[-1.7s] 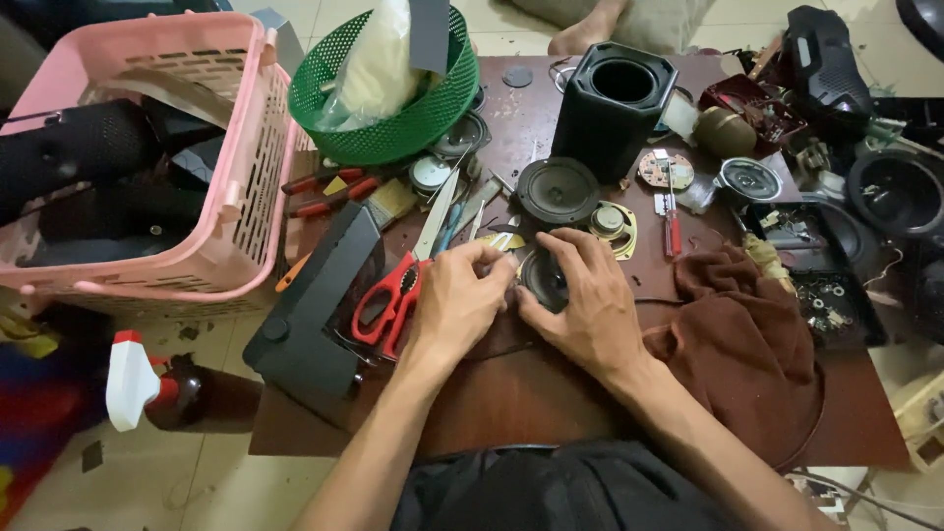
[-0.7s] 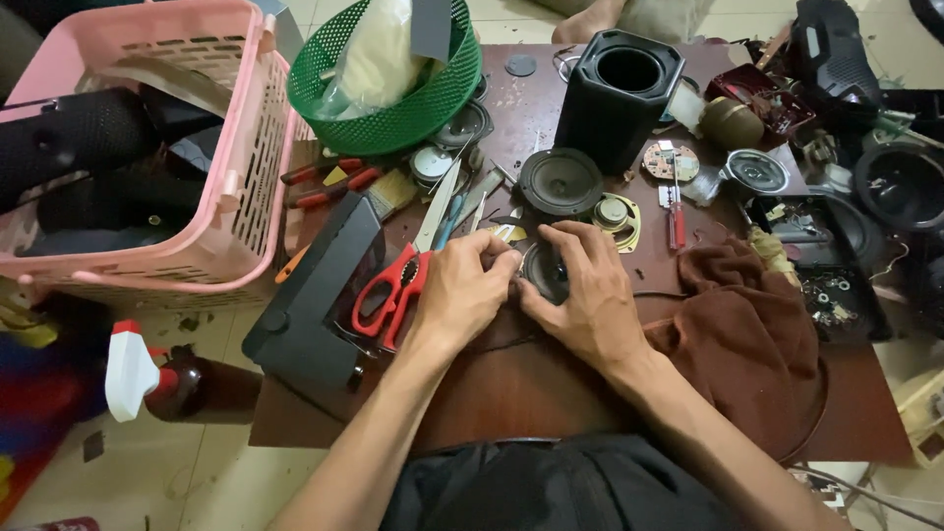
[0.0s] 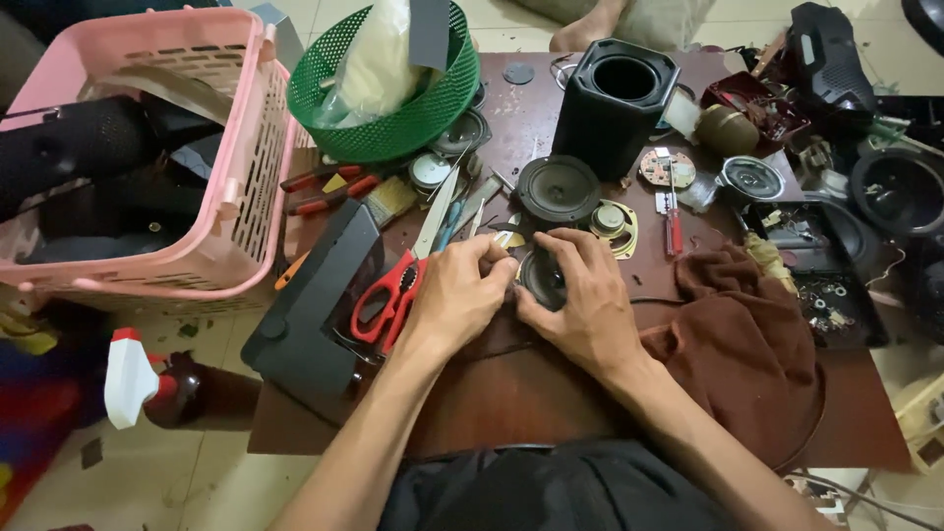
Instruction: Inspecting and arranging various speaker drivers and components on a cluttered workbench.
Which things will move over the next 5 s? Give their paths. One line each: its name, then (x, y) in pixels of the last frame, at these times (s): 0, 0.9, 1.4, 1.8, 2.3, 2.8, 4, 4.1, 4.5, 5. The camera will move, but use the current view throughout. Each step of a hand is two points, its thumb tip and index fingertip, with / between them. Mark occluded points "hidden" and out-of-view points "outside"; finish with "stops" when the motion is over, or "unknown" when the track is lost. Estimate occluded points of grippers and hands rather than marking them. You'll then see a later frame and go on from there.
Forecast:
small black speaker driver with brass frame: (544, 277) (555, 276) (567, 279) (568, 278) (571, 276) (571, 276) (565, 278) (566, 278) (566, 279) (560, 284)
double-edge razor blade: hidden (504, 271) (504, 282) (504, 291) stops
small silver knife with loop handle: (501, 239) (501, 239) (501, 239) (501, 239) (505, 239) hidden (472, 285) (480, 275) (534, 340) (504, 310)
left hand: (509, 265)/(512, 267) (503, 260)/(501, 253) (501, 270)/(506, 264) (488, 266)/(491, 259) (497, 257)/(480, 255) (475, 260)/(471, 266) (464, 291)/(460, 319) (475, 282)/(468, 304) (536, 356)/(516, 371) (515, 321)/(509, 343)
right hand: (519, 292)/(538, 237) (583, 248)/(593, 222) (537, 294)/(561, 242) (535, 283)/(556, 250) (542, 281)/(556, 252) (544, 280)/(558, 253) (540, 282)/(555, 247) (540, 281)/(556, 247) (547, 276)/(562, 245) (555, 266)/(563, 244)

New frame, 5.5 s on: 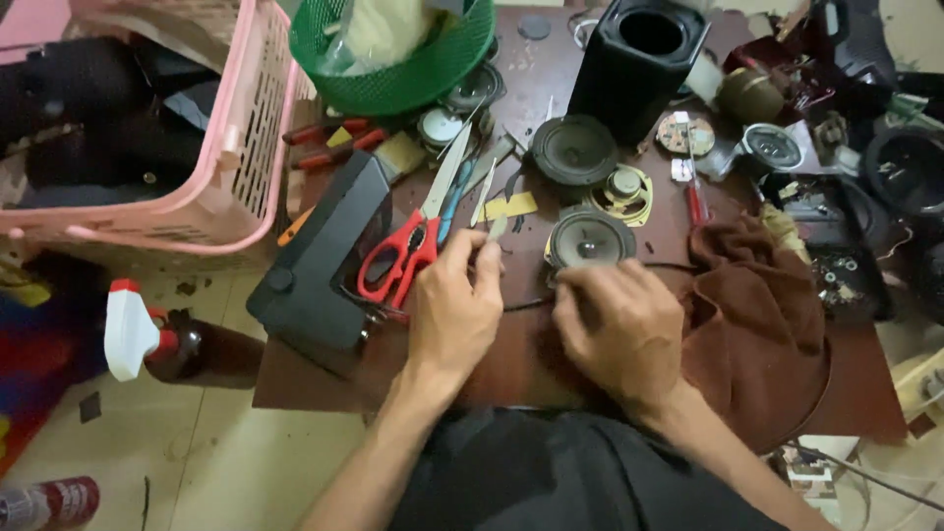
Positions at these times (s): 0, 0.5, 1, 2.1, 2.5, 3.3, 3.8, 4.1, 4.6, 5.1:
small black speaker driver with brass frame: (590, 245) (590, 245) (590, 245) (588, 232) (591, 232) (593, 230) (601, 232) (604, 228) (594, 232) (591, 234)
small silver knife with loop handle: (494, 232) (514, 235) (516, 238) (537, 244) stops
left hand: (493, 246)/(497, 253) (508, 250)/(504, 247) (509, 249)/(505, 248) (524, 269)/(519, 251) (474, 237)/(455, 209) (451, 230)/(444, 200) (555, 260)/(556, 227) (551, 275)/(554, 222) (546, 281)/(551, 234) (526, 283)/(525, 260)
right hand: (559, 290)/(553, 280) (567, 310)/(548, 283) (542, 306)/(540, 278) (549, 268)/(597, 215) (550, 262)/(601, 206) (552, 259)/(605, 203) (569, 248)/(610, 204) (584, 240)/(619, 197) (560, 255)/(584, 233) (552, 263)/(588, 221)

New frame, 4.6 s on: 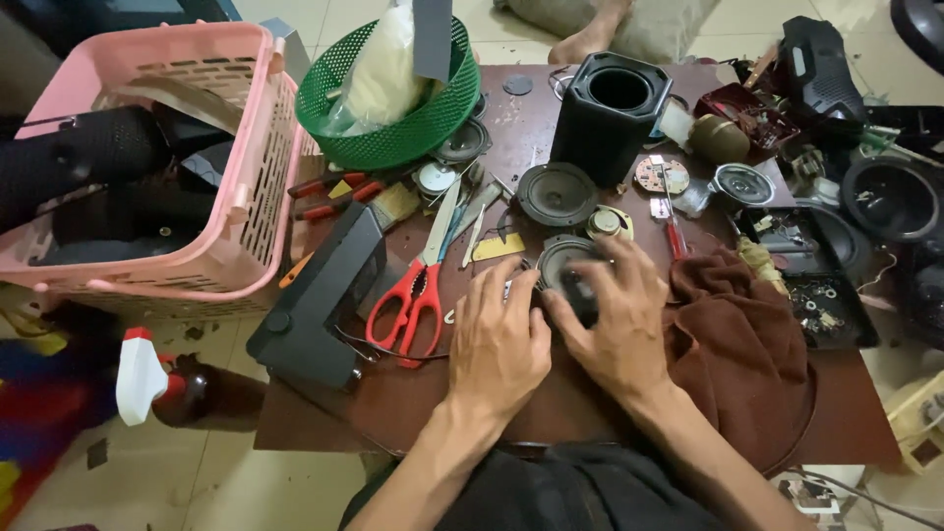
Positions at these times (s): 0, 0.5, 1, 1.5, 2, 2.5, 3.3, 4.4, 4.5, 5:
black angular device with knob and cord: (317, 301) (317, 301) (317, 301) (317, 301) (317, 301) (317, 301) (317, 301) (317, 301) (317, 301) (351, 248)
left hand: (533, 318)/(535, 274) (515, 320)/(514, 298) (507, 315)/(509, 302) (512, 308)/(509, 298) (507, 305)/(507, 291) (518, 306)/(513, 289) (522, 310)/(524, 297) (515, 303)/(517, 292) (492, 306)/(493, 292) (370, 285)/(334, 236)
right hand: (545, 293)/(568, 272) (538, 300)/(571, 261) (541, 297)/(583, 239) (538, 300)/(586, 234) (541, 300)/(586, 235) (550, 298)/(571, 283) (549, 297)/(587, 315) (546, 295)/(569, 294) (549, 288)/(573, 290) (565, 279)/(585, 265)

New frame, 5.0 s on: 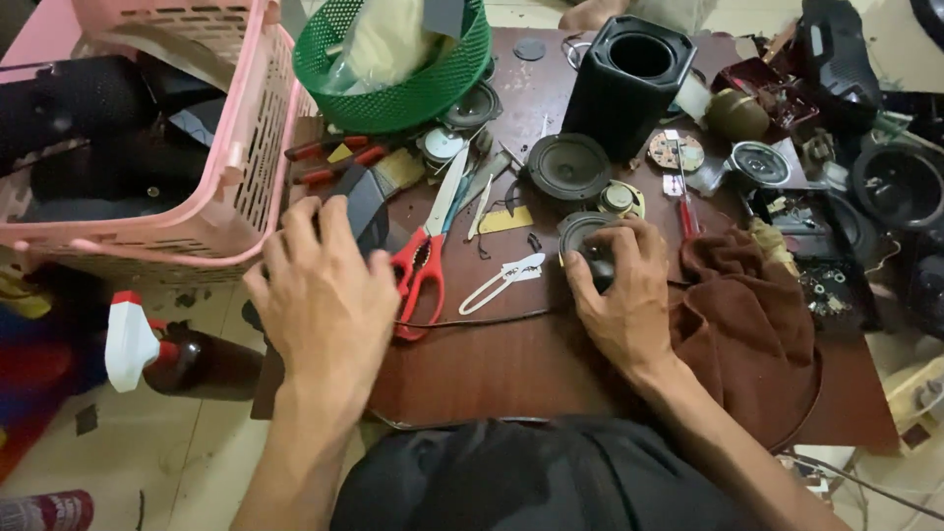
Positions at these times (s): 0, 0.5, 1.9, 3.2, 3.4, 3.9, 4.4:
small silver knife with loop handle: (501, 283) (501, 283) (501, 283) (501, 283) (501, 283) (501, 283) (555, 292)
black angular device with knob and cord: (351, 214) (353, 188) (329, 220) stops
left hand: (371, 254)/(334, 200) (360, 212)/(357, 165) (549, 287)/(556, 258) (534, 268)/(503, 249) (535, 273)/(495, 250) (528, 272)/(514, 258) (528, 278)/(518, 263)
right hand: (573, 254)/(595, 241) (570, 257)/(592, 240) (563, 256)/(592, 250) (553, 265)/(579, 226) (551, 265)/(579, 227) (565, 259)/(589, 224) (573, 255)/(599, 223)

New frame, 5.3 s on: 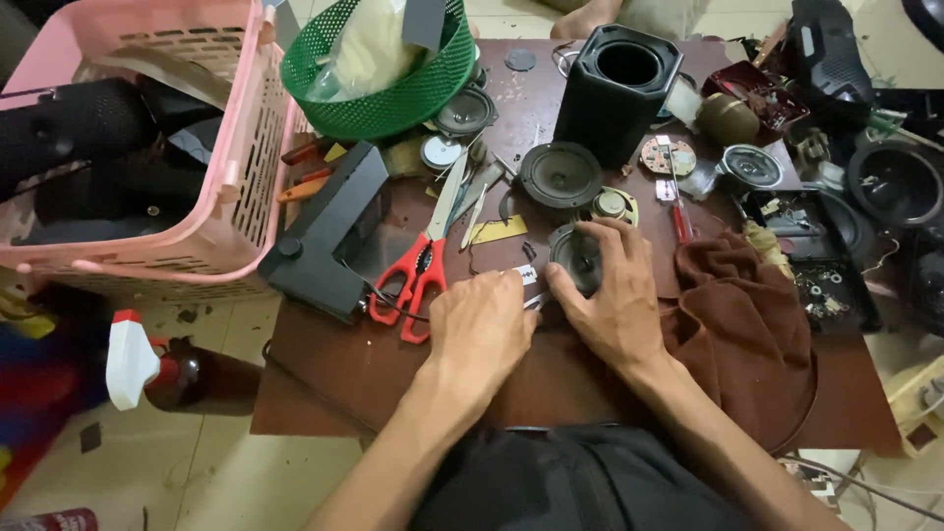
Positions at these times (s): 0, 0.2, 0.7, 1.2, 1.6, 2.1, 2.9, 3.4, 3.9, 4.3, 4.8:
double-edge razor blade: (525, 274) (525, 274) (500, 261) stops
small silver knife with loop handle: (533, 302) (534, 300) (528, 279) (531, 257) (534, 236) (518, 255) (536, 273) (521, 272) (529, 284) stops
left hand: (526, 316)/(508, 307) (527, 315)/(502, 316) (524, 314)/(503, 288) (511, 301)/(495, 274) (510, 259)/(526, 240) (534, 256)/(525, 259) (526, 271)/(518, 300) (506, 273)/(506, 304) (516, 283)/(517, 305) (518, 283)/(518, 305) (519, 281)/(508, 296)
right hand: (549, 271)/(579, 227) (551, 271)/(579, 227) (552, 270)/(578, 226) (552, 270)/(579, 228) (552, 270)/(580, 222) (554, 269)/(578, 220) (573, 257)/(570, 221) (598, 266)/(563, 228) stops

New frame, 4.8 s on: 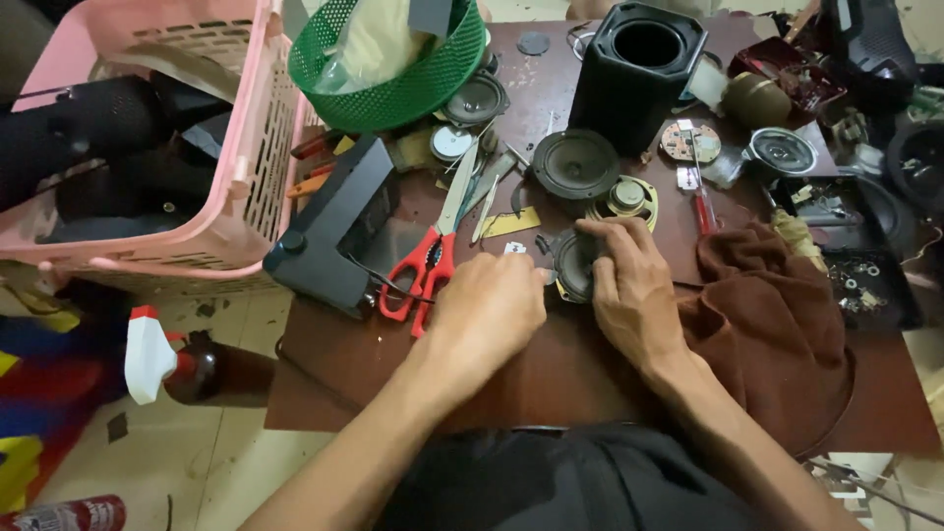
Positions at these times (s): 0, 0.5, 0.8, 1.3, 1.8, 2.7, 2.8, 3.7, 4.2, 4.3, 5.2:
left hand: (532, 276)/(522, 291) (543, 267)/(528, 289) (535, 276)/(526, 285) (538, 277)/(527, 285) (542, 273)/(533, 294) (552, 297)/(555, 283) (549, 296)/(552, 282) (541, 271)/(545, 286) (550, 264)/(544, 280) (545, 281)/(544, 277) (546, 266)/(541, 291)
right hand: (612, 257)/(577, 222) (612, 255)/(594, 214) (610, 258)/(599, 217) (607, 255)/(584, 214) (597, 233)/(577, 219) (610, 218)/(594, 206) (616, 217)/(601, 204) (612, 217)/(595, 205) (613, 218)/(594, 206) (601, 216)/(583, 210) (609, 216)/(594, 204)

